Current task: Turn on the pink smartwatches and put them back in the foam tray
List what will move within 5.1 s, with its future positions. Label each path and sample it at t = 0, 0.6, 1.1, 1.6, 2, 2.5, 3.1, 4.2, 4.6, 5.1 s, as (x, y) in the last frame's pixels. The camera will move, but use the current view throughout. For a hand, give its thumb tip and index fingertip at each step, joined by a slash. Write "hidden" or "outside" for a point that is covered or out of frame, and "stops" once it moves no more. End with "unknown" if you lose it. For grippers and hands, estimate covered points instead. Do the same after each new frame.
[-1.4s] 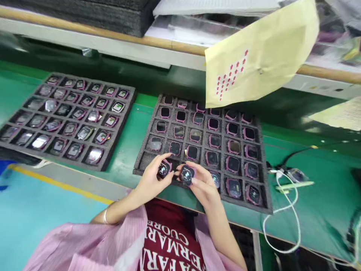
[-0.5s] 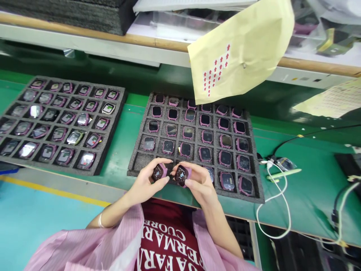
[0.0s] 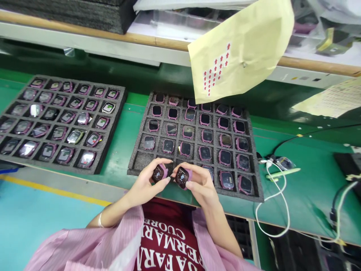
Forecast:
pink smartwatch: (159, 173) (157, 177) (160, 165) (162, 168) (164, 169) (161, 169) (161, 166) (155, 164) stops
pink smartwatch: (182, 177) (184, 181) (182, 169) (186, 171) (186, 172) (185, 175) (214, 180) (237, 190) (223, 187) (219, 187)
pink smartwatch: (209, 173) (209, 173) (209, 173) (209, 173) (209, 173) (209, 173) hidden (221, 184) (214, 183) (205, 184)
left hand: (167, 177)/(170, 162) (166, 182)/(169, 166) (163, 168)/(164, 155) (163, 170)/(166, 157) (167, 172)/(168, 159) (168, 175)/(166, 160) (165, 172)/(160, 150) (208, 178)/(205, 173) (206, 181)/(201, 165) (197, 184)/(197, 165)
right hand: (186, 183)/(181, 165) (188, 190)/(184, 170) (186, 171)/(182, 154) (187, 172)/(185, 154) (187, 170)/(185, 155) (190, 177)/(188, 155) (221, 182)/(217, 166) (241, 194)/(241, 178) (227, 193)/(224, 176) (226, 193)/(221, 175)

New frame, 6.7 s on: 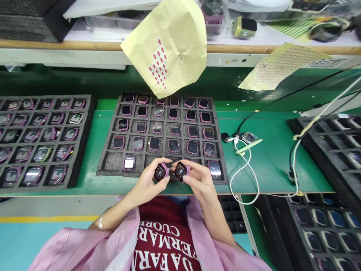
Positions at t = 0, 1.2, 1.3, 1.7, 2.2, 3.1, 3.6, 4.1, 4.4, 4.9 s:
pink smartwatch: (181, 171) (180, 167) (180, 167) (178, 167) (175, 174) (177, 176) (176, 177) (177, 179) (177, 177) (177, 169)
pink smartwatch: (161, 172) (157, 165) (157, 166) (155, 165) (155, 171) (156, 173) (157, 175) (155, 175) (155, 172) (158, 170)
left hand: (168, 177)/(171, 162) (158, 167)/(160, 154) (158, 168)/(160, 154) (162, 171)/(160, 156) (163, 173)/(162, 162) (165, 179)/(166, 167) (165, 179)/(166, 168) (164, 181)/(163, 170) (164, 177)/(163, 164) (157, 173)/(162, 158)
right hand: (183, 178)/(181, 161) (182, 169)/(180, 152) (182, 168)/(180, 152) (182, 168)/(181, 150) (175, 177)/(174, 162) (179, 183)/(177, 167) (178, 184)/(177, 167) (181, 187)/(179, 169) (180, 179)/(176, 163) (180, 171)/(178, 153)

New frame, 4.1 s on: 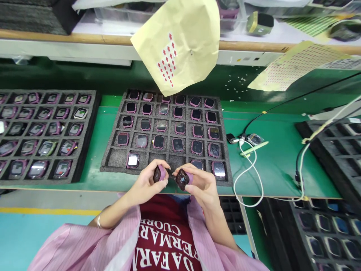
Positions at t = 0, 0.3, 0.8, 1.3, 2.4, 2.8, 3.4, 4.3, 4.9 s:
pink smartwatch: (183, 179) (182, 177) (182, 168) (182, 169) (178, 186) (182, 181) (177, 167) (181, 163) (180, 163)
pink smartwatch: (160, 174) (159, 170) (162, 168) (163, 169) (158, 177) (158, 172) (157, 164) (160, 161) (163, 163)
left hand: (169, 180)/(168, 169) (169, 176)/(168, 163) (161, 172)/(167, 157) (164, 173)/(168, 158) (167, 179)/(166, 168) unknown
right hand: (187, 187)/(186, 169) (185, 179)/(182, 162) (185, 171)/(184, 153) (184, 169)/(183, 153) (180, 190)/(181, 176) (182, 187)/(184, 173) (180, 174)/(180, 161) (184, 166)/(181, 151) (182, 164)/(182, 149)

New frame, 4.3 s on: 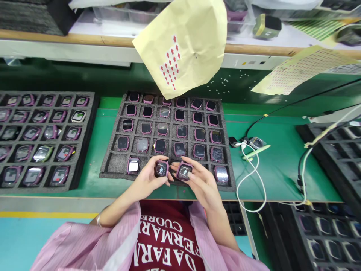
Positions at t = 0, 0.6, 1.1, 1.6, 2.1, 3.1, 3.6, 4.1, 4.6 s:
pink smartwatch: (122, 143) (122, 143) (122, 143) (122, 143) (122, 143) (137, 156) (156, 166) (161, 171) (161, 172)
pink smartwatch: hidden hidden hidden hidden (198, 171) (202, 162) (189, 172) (188, 173) (186, 175)
left hand: (168, 176)/(167, 159) (163, 172)/(168, 159) (167, 171)/(169, 160) (167, 170)/(168, 162) (167, 177)/(165, 155) (138, 148)/(143, 147) (166, 169)/(165, 162) (172, 177)/(170, 168) (172, 177)/(169, 169)
right hand: (187, 173)/(184, 157) (184, 171)/(184, 155) (183, 170)/(183, 155) (178, 176)/(181, 157) (199, 173)/(198, 165) (208, 163)/(205, 149) (195, 175)/(188, 158) (192, 176)/(187, 160) (191, 179)/(186, 163)

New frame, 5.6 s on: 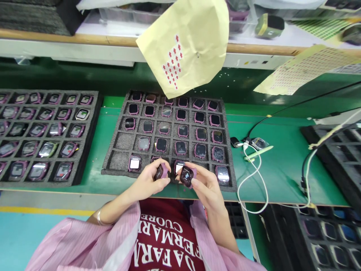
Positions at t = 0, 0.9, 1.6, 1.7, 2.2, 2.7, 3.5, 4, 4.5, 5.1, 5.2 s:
pink smartwatch: (187, 176) (192, 172) (188, 173) (187, 173) (197, 175) (202, 170) stops
pink smartwatch: (222, 175) (222, 175) (222, 175) (222, 175) (222, 175) (225, 175) (205, 176) (188, 178) (186, 181) (187, 181) (189, 182)
left hand: (172, 178)/(169, 170) (163, 171)/(170, 157) (165, 173)/(171, 156) (167, 174)/(171, 157) (166, 175)/(169, 157) (168, 175)/(168, 158) (172, 176)/(172, 164) (170, 179)/(172, 168) (173, 179)/(174, 166) (170, 182)/(172, 170) (170, 185)/(173, 171)
right hand: (191, 178)/(185, 163) (196, 171)/(190, 156) (190, 173)/(189, 155) (190, 174)/(189, 155) (190, 180)/(194, 160) (224, 175)/(222, 169) (209, 172)/(201, 160) (191, 186)/(188, 169) (189, 186)/(185, 170) (190, 188)/(189, 173) (190, 190)/(189, 174)

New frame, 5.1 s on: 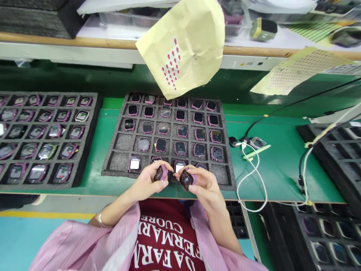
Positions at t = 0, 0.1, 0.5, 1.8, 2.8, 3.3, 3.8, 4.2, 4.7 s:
pink smartwatch: (187, 180) (189, 181) (187, 182) (186, 176) (184, 173) (182, 183) (185, 183) stops
left hand: (170, 182)/(172, 170) (170, 185)/(172, 171) (169, 183)/(170, 170) (163, 171)/(167, 157) (169, 178)/(167, 163) (167, 180)/(166, 171) (166, 180)/(165, 171) (167, 182)/(163, 173) (167, 179)/(162, 172)
right hand: (190, 187)/(189, 172) (190, 189)/(189, 174) (190, 189)/(188, 174) (188, 177)/(183, 161) (188, 175)/(186, 156) (184, 190)/(183, 175) (187, 188)/(185, 174) stops

